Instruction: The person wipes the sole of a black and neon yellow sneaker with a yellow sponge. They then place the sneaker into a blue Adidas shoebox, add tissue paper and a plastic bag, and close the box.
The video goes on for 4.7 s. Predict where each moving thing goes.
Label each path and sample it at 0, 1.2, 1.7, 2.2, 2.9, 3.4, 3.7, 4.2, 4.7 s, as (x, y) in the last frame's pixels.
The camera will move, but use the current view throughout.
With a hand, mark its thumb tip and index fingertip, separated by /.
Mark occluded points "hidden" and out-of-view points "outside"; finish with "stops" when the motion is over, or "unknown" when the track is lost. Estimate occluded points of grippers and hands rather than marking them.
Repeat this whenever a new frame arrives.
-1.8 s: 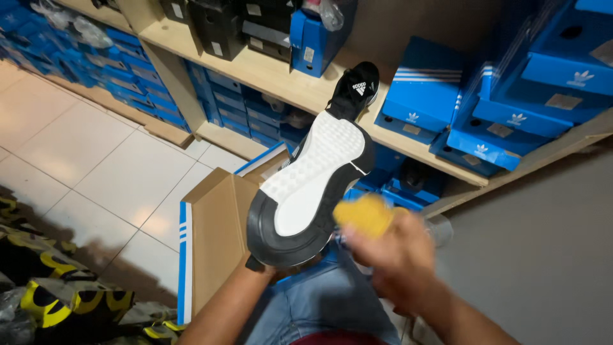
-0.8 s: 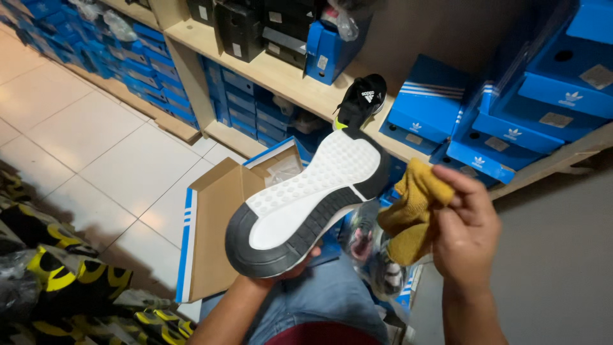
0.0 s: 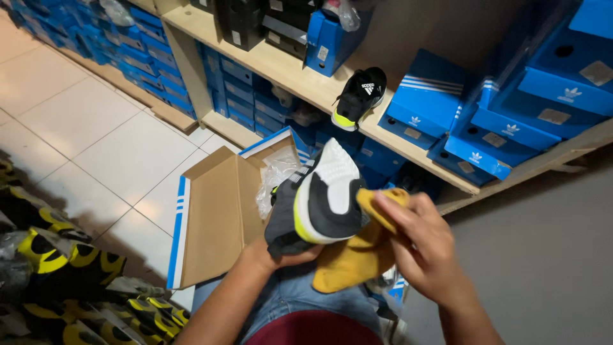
black and neon yellow sneaker: (316, 201) (323, 212) (297, 221) (301, 191) (313, 195) (297, 209) (298, 215) (285, 163) (238, 138)
yellow cleaning cloth: (362, 244) (369, 222) (364, 243) (446, 183) (422, 190) (379, 202) (370, 202) (430, 187) (415, 198)
left hand: (325, 237)/(311, 198) (324, 249)/(313, 212) (320, 272)/(313, 240) (245, 241)/(272, 209) (291, 241)/(287, 201) (320, 250)/(325, 242) (328, 261)/(331, 266) (265, 223)/(262, 233) (166, 202)/(188, 161)
right hand: (394, 234)/(384, 202) (382, 216)/(365, 186) (388, 224)/(370, 199) (471, 197)/(483, 150) (447, 198)/(440, 153) (412, 209)/(395, 160) (385, 210)/(369, 176) (465, 177)/(465, 139) (457, 186)/(461, 147)

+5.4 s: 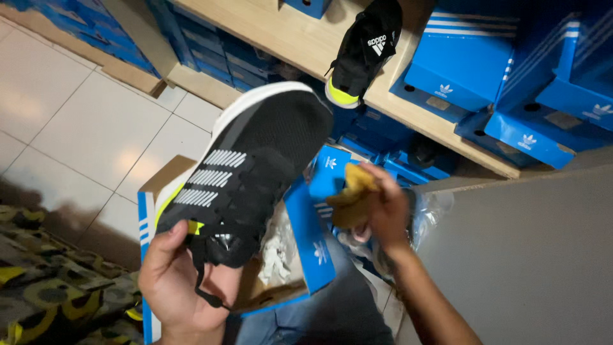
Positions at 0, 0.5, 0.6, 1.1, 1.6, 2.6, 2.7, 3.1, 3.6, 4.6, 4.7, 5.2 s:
black and neon yellow sneaker: (244, 172) (250, 113) (256, 80) outside outside (328, 33) stops
yellow cleaning cloth: (352, 196) (324, 199) (324, 198) (335, 191) stops
white tissue paper sheet: (278, 230) (278, 230) (278, 230) (278, 230) (278, 230) (278, 230) (278, 230) (278, 230) (278, 230) (272, 227) (295, 201) (312, 123)
clear plastic bag with crumpled paper: (276, 254) (276, 254) (276, 254) (276, 254) (276, 254) (276, 254) (276, 254) (276, 254) (286, 236) (317, 179) (367, 165) (372, 179)
left hand: (181, 230)/(194, 189) (204, 156)/(216, 125) (225, 117)/(233, 100) outside outside (281, 10)/outside (211, 62)/(214, 44) (204, 214)/(208, 180) (245, 225)/(219, 163) (230, 247)/(224, 187) (248, 249)/(248, 183) (299, 141)/(319, 136)
right hand: (372, 190)/(364, 172) (329, 199)/(324, 183) (329, 202)/(330, 181) (360, 139)/(360, 116) (336, 89)/(356, 11) (347, 103)/(355, 62) (334, 120)/(341, 82) (292, 275)/(235, 224) (308, 230)/(277, 217) (310, 214)/(309, 172) (382, 180)/(372, 161) (337, 228)/(358, 163)

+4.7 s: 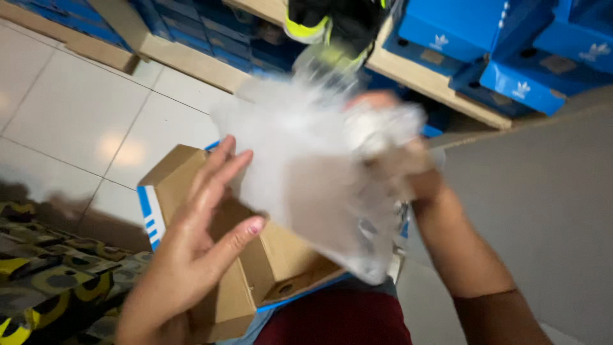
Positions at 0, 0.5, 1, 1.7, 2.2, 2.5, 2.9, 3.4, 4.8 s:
white tissue paper sheet: (297, 172) (311, 87) (305, 90) outside outside (281, 51) (267, 96) (333, 112) (266, 79)
clear plastic bag with crumpled paper: (369, 129) (376, 145) (515, 44) (511, 67) (450, 67) (403, 94) (362, 132) (396, 142) (343, 123)
left hand: (260, 226)/(251, 160) (297, 110)/(316, 103) (286, 96)/(290, 82) outside outside (240, 28)/(244, 31) (253, 88)/(256, 79) (339, 101)/(335, 84) (258, 61)/(259, 66)
right hand: (385, 144)/(373, 125) (345, 196)/(362, 129) (492, 55)/(518, 17) (498, 78)/(541, 45) (437, 80)/(469, 49) (401, 114)/(420, 90) (367, 142)/(379, 122) (390, 165)/(404, 142) (353, 144)/(347, 125)

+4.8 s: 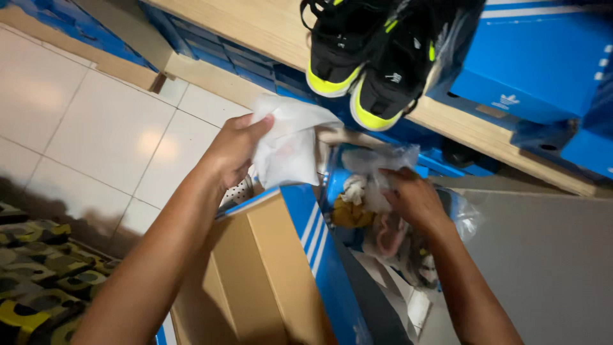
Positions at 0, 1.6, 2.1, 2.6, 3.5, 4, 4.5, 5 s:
white tissue paper sheet: (287, 142) (236, 243) (157, 280) (188, 250) (177, 270) (225, 273) (126, 289) (197, 325)
clear plastic bag with crumpled paper: (375, 177) hidden hidden (377, 207) stops
left hand: (278, 125)/(280, 126) outside/(13, 225) outside (118, 311)/(116, 314) (111, 309)/(126, 341) outside outside outside
right hand: (387, 200)/(380, 177) (445, 217)/(441, 181) (352, 265)/(347, 205) (348, 219)/(347, 211) (366, 248)/(355, 233) (332, 265)/(291, 285) (391, 228)/(382, 196) (463, 234)/(445, 139)

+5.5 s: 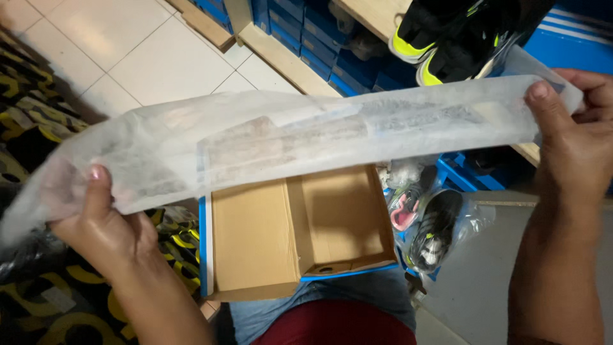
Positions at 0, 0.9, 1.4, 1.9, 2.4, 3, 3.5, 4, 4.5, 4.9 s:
white tissue paper sheet: (292, 139) (317, 193) (356, 187) (355, 182) (333, 186) (304, 201) (272, 198) (273, 195) stops
left hand: (105, 170)/(69, 160) (99, 242)/(74, 228) (358, 222)/(340, 177) (367, 207)/(348, 172) (368, 214)/(354, 182) (354, 231)/(344, 187) (335, 233)/(348, 194) (352, 243)/(353, 225) (393, 281)/(375, 257) (387, 274)/(356, 263)
right hand: (534, 90)/(559, 81) (523, 138)/(525, 126) (532, 127)/(534, 127) (489, 212)/(491, 186) (457, 196)/(480, 158) (469, 287)/(464, 284) (345, 207)/(345, 205) (342, 207)/(347, 203) (322, 194)/(306, 198) (308, 183)/(317, 185)

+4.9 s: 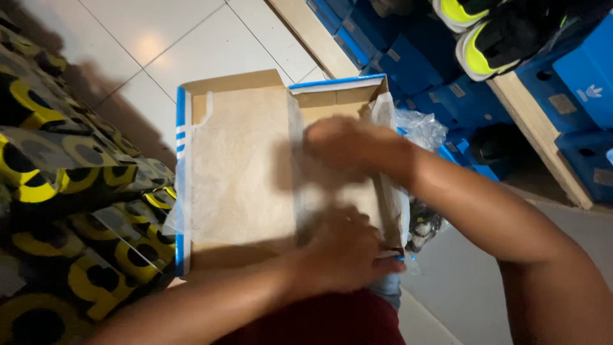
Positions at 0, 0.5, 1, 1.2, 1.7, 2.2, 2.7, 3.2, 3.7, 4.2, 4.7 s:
black and neon yellow sneaker: (508, 38) (508, 38) (508, 38) (508, 38) (508, 38) (508, 38) (508, 38) (508, 38) (508, 38) (548, 12) outside
white tissue paper sheet: (285, 168) (289, 168) (289, 168) (289, 169) (290, 167) (290, 167) (292, 170) (340, 170) stops
left hand: (405, 272)/(367, 252) (343, 231)/(332, 228) (360, 253)/(367, 240) (365, 248)/(375, 240) (374, 251)/(377, 252) (367, 254)/(358, 248) (350, 227)/(346, 223) (391, 236)/(389, 234) (461, 35)/outside (474, 48)/outside (441, 74)/(445, 29)
right hand: (320, 157)/(330, 162) (321, 140)/(324, 146) (346, 124)/(344, 129) (337, 129)/(338, 132) (324, 148)/(324, 150) (315, 133)/(318, 141) (336, 155)/(339, 154) (353, 161)/(348, 159) (546, 80)/(545, 73) (498, 64)/(529, 47) outside

